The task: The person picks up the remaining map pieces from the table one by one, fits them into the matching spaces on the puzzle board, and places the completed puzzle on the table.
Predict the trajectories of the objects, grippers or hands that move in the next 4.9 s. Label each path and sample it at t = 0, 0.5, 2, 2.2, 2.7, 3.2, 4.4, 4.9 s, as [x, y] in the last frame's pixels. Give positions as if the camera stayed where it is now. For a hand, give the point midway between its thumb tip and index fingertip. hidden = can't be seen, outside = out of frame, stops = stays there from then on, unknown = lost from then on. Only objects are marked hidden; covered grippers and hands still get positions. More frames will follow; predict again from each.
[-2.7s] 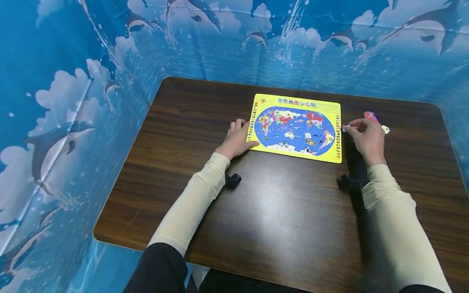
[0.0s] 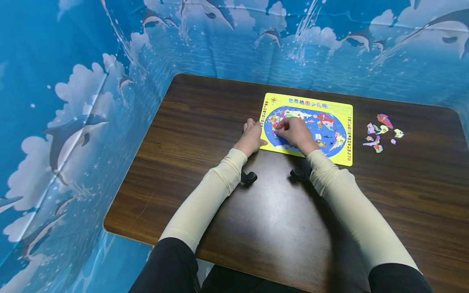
pale pink map piece: [371, 129] [371, 129] [365, 126] [361, 122] [332, 123] stops
right hand: [271, 131] [303, 118] [365, 128] [359, 124] [332, 121] [329, 122] [376, 115] [384, 127]

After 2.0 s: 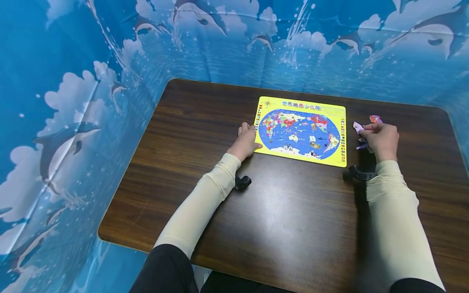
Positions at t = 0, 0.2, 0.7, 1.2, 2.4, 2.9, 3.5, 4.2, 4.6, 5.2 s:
pale pink map piece: [358, 127] [353, 124] [325, 125] stops
yellow-green map piece: [376, 129] [376, 129] [376, 129] [376, 129] [376, 129] [374, 128] [370, 126] [370, 128] [363, 127] [336, 139]
right hand: [357, 129] [352, 125] [325, 123] [322, 124] [368, 116] [376, 128] [371, 125] [370, 129] [361, 128] [333, 135]

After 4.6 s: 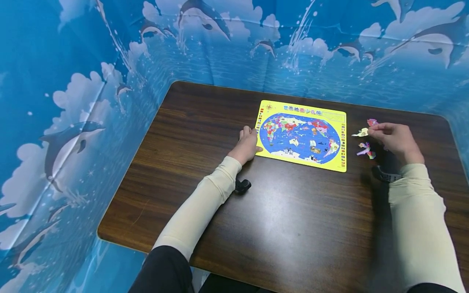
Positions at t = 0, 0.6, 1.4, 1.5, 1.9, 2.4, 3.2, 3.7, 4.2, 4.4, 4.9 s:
yellow-green map piece: [363, 132] [336, 143] stops
long curved purple map piece: [364, 151] [364, 151] [364, 151] [364, 151] [364, 151] [364, 151] [362, 152] [359, 150] [333, 152] stops
right hand: [361, 133] [334, 140] [332, 144] [332, 145] [351, 134] [365, 146] [365, 148] [358, 142] [330, 143] [327, 143] [325, 144]

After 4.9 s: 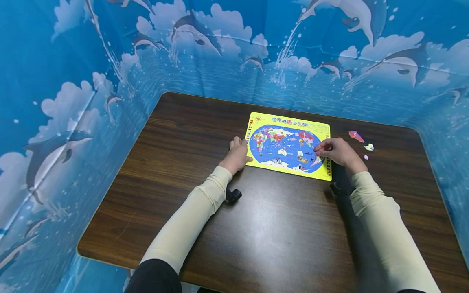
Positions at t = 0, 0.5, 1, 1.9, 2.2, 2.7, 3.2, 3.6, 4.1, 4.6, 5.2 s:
small slim green map piece: [345, 144] [345, 144] [345, 144] [345, 144] [344, 143] [345, 143] [344, 143] [335, 140] [310, 143] stops
right hand: [311, 153] [311, 155] [307, 159] [349, 144] [344, 144] [343, 144] [342, 144] [332, 140] [310, 142] [306, 144] [308, 139]

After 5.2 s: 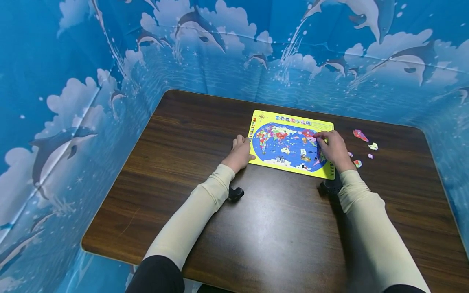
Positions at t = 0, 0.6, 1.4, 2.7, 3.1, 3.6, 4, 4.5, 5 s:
large red-pink map piece: [360, 135] [360, 135] [360, 136] [358, 135] [358, 134] [335, 128] [318, 132] [310, 135] [310, 135]
right hand: [311, 138] [317, 137] [368, 140] [362, 138] [360, 138] [338, 129] [320, 131] [312, 131] [312, 133]

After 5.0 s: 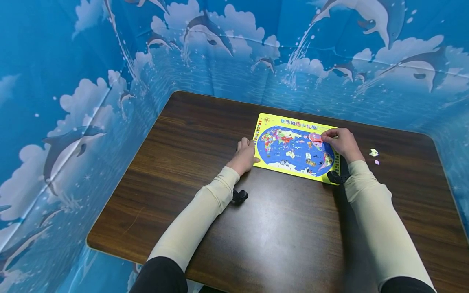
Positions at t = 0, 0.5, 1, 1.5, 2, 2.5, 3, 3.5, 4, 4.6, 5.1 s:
pale yellow map piece: [374, 152] [374, 152] [374, 152] [374, 152] [374, 151] [371, 150] [367, 149] [365, 150] [361, 152] [353, 147] [323, 151]
right hand: [318, 136] [317, 139] [319, 136] [367, 138] [373, 153] [368, 150] [369, 148] [365, 149] [362, 149] [350, 144] [321, 148]

